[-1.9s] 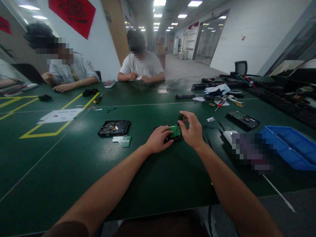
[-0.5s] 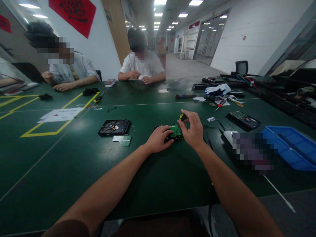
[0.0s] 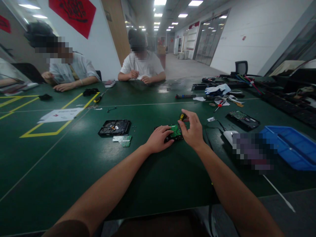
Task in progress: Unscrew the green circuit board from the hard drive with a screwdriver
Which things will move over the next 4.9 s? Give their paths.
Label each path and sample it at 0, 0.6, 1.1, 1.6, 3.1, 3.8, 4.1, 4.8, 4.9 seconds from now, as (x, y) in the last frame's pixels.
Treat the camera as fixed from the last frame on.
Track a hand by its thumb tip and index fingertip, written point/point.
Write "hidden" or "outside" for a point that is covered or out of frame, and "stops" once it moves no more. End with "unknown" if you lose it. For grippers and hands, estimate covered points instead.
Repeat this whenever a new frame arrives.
black and yellow screwdriver: (182, 118) (182, 119) (181, 118) (182, 118) (182, 118) (180, 118) (182, 118) (208, 113) (219, 117)
right hand: (181, 121)/(181, 110) (180, 122)/(180, 111) (181, 121)/(181, 111) (183, 121)/(181, 111) (182, 121)/(181, 110) (179, 123)/(179, 110) (180, 122)/(181, 110) (202, 113)/(207, 109) (212, 116)/(218, 114)

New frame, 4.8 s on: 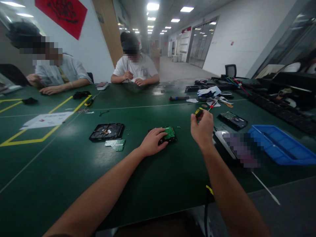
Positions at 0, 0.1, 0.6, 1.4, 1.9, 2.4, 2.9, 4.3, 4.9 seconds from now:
black and yellow screwdriver: (199, 115) (209, 118) (226, 131) (184, 125) (183, 125) (185, 129) (184, 128) (184, 128) (181, 129)
left hand: (167, 143)/(168, 134) (167, 142)/(168, 134) (167, 143)/(169, 134) (166, 142)/(169, 132) (168, 144)/(166, 127) (168, 144)/(166, 130) (167, 144)/(168, 132) (168, 145)/(170, 135) (169, 145)/(167, 129)
right hand: (193, 114)/(198, 111) (203, 117)/(209, 115) (219, 129)/(227, 129) (182, 128)/(183, 127) (181, 125)/(182, 126) (183, 129)/(184, 129) (182, 129)/(184, 130) (183, 129)/(184, 129) (179, 130)/(181, 131)

